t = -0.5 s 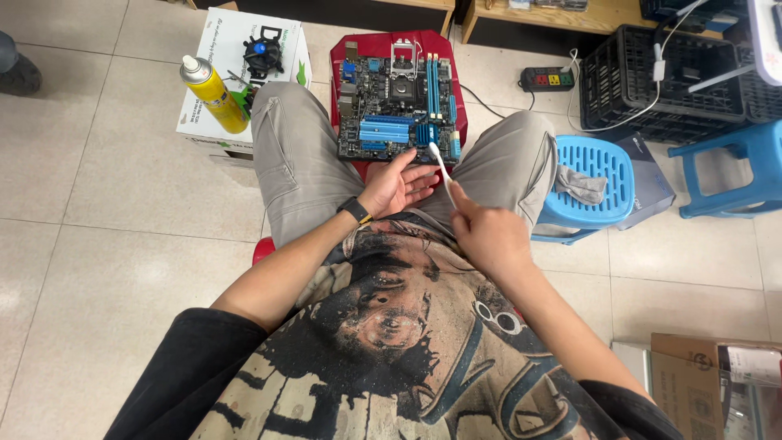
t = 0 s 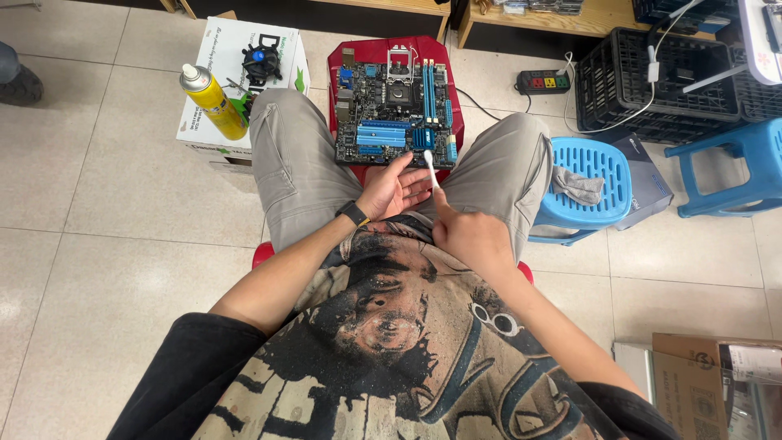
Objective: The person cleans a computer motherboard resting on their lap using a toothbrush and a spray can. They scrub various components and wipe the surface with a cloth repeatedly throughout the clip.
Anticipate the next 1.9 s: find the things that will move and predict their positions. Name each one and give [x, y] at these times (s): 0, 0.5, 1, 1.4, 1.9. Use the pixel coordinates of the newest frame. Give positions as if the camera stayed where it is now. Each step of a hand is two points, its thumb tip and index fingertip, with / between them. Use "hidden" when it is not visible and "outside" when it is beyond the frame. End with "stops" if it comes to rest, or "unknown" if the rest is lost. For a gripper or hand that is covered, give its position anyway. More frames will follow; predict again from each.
white toothbrush: [434, 177] [441, 179] [420, 164] [445, 162] [466, 179]
left hand: [413, 154]/[419, 161] [380, 138]/[417, 168] [365, 138]/[421, 171] [370, 137]/[423, 168] [415, 154]/[417, 165]
right hand: [437, 225]/[434, 194] [466, 222]/[458, 194] [454, 182]/[441, 169] [487, 178]/[472, 170] [479, 202]/[475, 185]

